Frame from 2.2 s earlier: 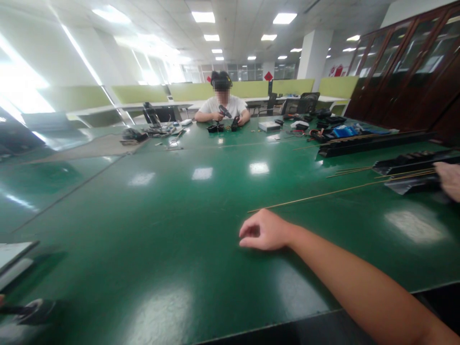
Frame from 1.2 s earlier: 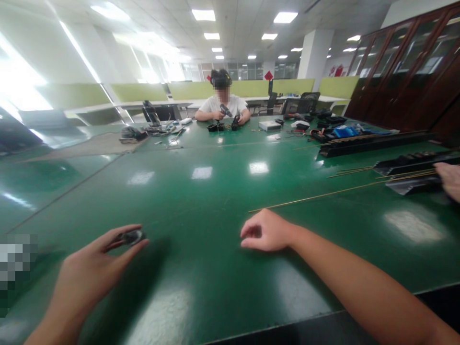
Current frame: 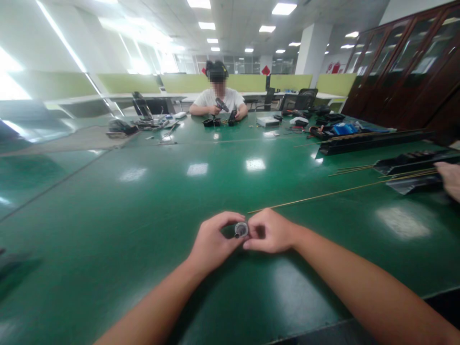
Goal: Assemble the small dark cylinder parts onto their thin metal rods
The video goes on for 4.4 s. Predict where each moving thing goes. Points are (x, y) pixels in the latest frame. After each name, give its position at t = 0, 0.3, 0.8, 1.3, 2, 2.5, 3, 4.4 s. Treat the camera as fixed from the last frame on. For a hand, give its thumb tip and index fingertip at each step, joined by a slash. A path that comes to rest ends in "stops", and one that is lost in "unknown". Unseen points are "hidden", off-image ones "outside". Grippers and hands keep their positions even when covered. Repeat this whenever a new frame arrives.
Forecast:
small dark cylinder part with metal shaft: (241, 230) (241, 231) (239, 229) (240, 225) (239, 223) (232, 220) (229, 221) (235, 226)
left hand: (246, 234)/(245, 223) (245, 234)/(245, 225) (245, 235)/(245, 222) (247, 235)/(245, 221) (249, 233)/(242, 221) (241, 227)/(233, 216) (236, 225)/(232, 218) (241, 231)/(241, 222)
right hand: (245, 250)/(259, 243) (245, 250)/(260, 242) (245, 250)/(260, 241) (245, 247)/(258, 240) (244, 247)/(255, 237) (243, 242)/(251, 237) (253, 209)/(255, 223) (248, 231)/(244, 226)

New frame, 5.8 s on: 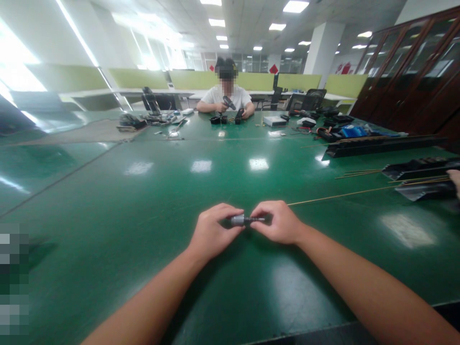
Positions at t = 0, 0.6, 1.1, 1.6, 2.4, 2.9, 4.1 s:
small dark cylinder part with metal shaft: (238, 220) (238, 220) (236, 219) (234, 217) (232, 216) (231, 215) (229, 213)
left hand: (243, 224)/(245, 216) (242, 224)/(244, 216) (240, 223)/(242, 214) (238, 222)/(240, 213) (236, 221)/(238, 211) stops

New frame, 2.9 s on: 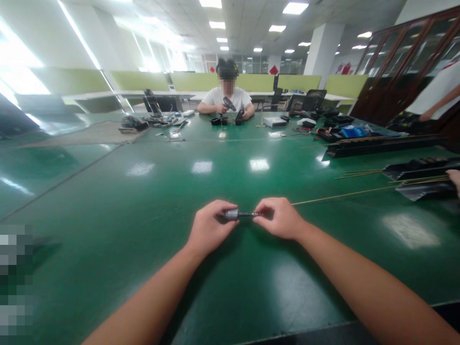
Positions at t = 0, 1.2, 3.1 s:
small dark cylinder part with metal shaft: (231, 215) (230, 213) (49, 301)
left hand: (236, 219)/(237, 210) (235, 218)/(236, 209) (189, 250)/(194, 236)
right hand: (256, 219)/(256, 217) (257, 219)/(256, 216) (241, 241)/(244, 238)

